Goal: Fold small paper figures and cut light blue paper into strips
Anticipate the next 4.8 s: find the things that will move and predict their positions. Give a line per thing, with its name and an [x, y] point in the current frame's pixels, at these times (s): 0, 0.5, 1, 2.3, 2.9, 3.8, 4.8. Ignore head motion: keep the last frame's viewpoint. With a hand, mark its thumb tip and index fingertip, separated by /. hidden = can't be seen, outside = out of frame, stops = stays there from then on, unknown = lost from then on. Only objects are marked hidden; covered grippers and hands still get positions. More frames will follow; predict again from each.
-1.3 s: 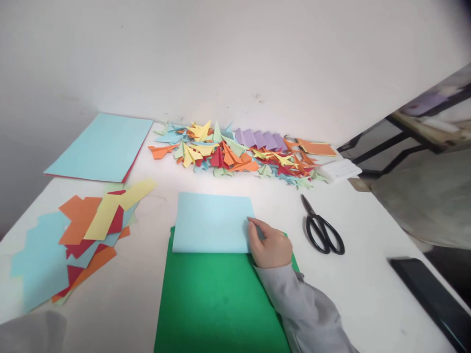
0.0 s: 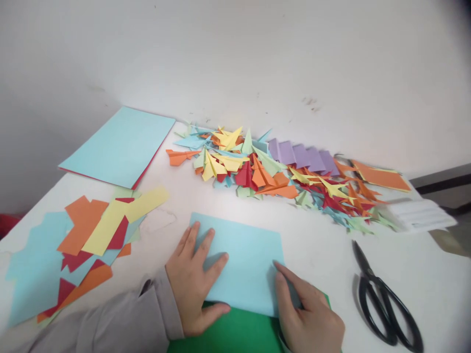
right hand: [279, 276]/[278, 263] [282, 279]/[279, 265] [281, 277]/[278, 264] [285, 272]/[286, 265] [287, 273]/[285, 261] [286, 273]/[280, 256] [275, 252]/[278, 234]

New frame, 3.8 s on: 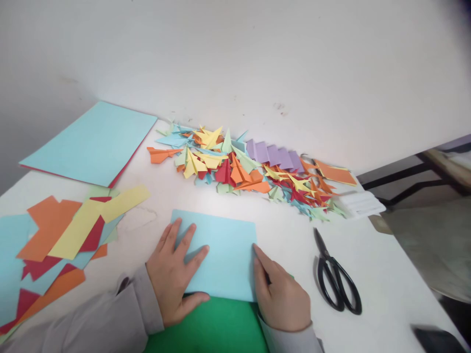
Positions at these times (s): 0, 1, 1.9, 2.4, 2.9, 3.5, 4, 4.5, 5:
right hand: [260, 260]/[255, 246] [250, 243]/[254, 226] [250, 243]/[251, 226] [250, 242]/[251, 226] [251, 243]/[252, 227] stops

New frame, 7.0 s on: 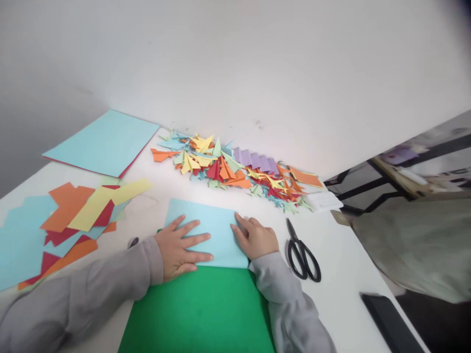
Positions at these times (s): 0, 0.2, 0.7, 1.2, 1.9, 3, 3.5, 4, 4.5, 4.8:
light blue paper sheet: [205, 232] [204, 232] [204, 234] [205, 230] [203, 231] [203, 234] [204, 239] [204, 220] [198, 217] [189, 209]
left hand: [197, 268]/[212, 258] [196, 280]/[212, 261] [193, 287]/[212, 265] [194, 288]/[204, 263] [193, 289]/[211, 265] [162, 256]/[160, 261] [168, 259]/[162, 254] [195, 245]/[193, 242] unknown
right hand: [234, 225]/[236, 214] [234, 224]/[235, 213] [236, 219]/[246, 202] [190, 241]/[199, 215] [191, 291]/[210, 244] [240, 280]/[233, 266] [233, 273]/[233, 267] [203, 245]/[203, 245] [210, 245]/[208, 238] [226, 233]/[221, 226]

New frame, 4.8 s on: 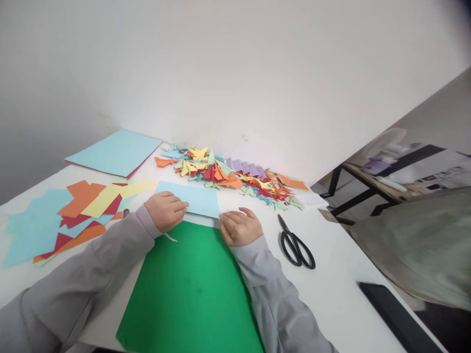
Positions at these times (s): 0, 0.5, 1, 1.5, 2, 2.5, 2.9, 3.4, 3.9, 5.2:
light blue paper sheet: [188, 200] [188, 201] [196, 206] [215, 199] [200, 207] [199, 239] [197, 259] [196, 267] [197, 270] [194, 262]
left hand: [185, 214]/[185, 212] [186, 216]/[185, 215] [194, 223]/[196, 220] [168, 195]/[172, 192] [188, 198]/[189, 193] [188, 222]/[189, 220] [195, 208]/[190, 220] [194, 204]/[179, 219] [191, 202]/[194, 213] [188, 196]/[186, 202]
right hand: [222, 221]/[218, 217] [215, 221]/[213, 208] [213, 224]/[204, 221] [238, 214]/[231, 206] [228, 212]/[224, 215] [228, 215]/[223, 217] [223, 223]/[221, 226] [222, 222]/[221, 224] [221, 223]/[220, 225] [223, 221]/[223, 222]

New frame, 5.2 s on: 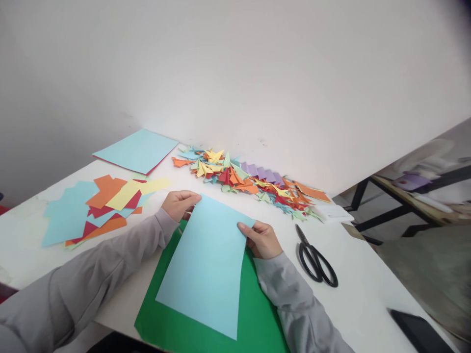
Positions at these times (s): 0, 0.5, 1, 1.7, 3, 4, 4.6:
light blue paper sheet: [208, 263] [216, 216] [223, 206] [223, 212] [208, 208] [228, 200] [209, 204]
left hand: [206, 196]/[203, 202] [210, 205]/[206, 211] [209, 217]/[216, 212] [213, 222]/[216, 219] [212, 225]/[212, 227] [182, 188]/[185, 188] [204, 196]/[202, 193]
right hand: [239, 224]/[238, 225] [241, 221]/[237, 224] [252, 224]/[241, 215] [235, 225]/[231, 226] [232, 230]/[228, 228] [255, 218]/[250, 214] [239, 220]/[235, 213]

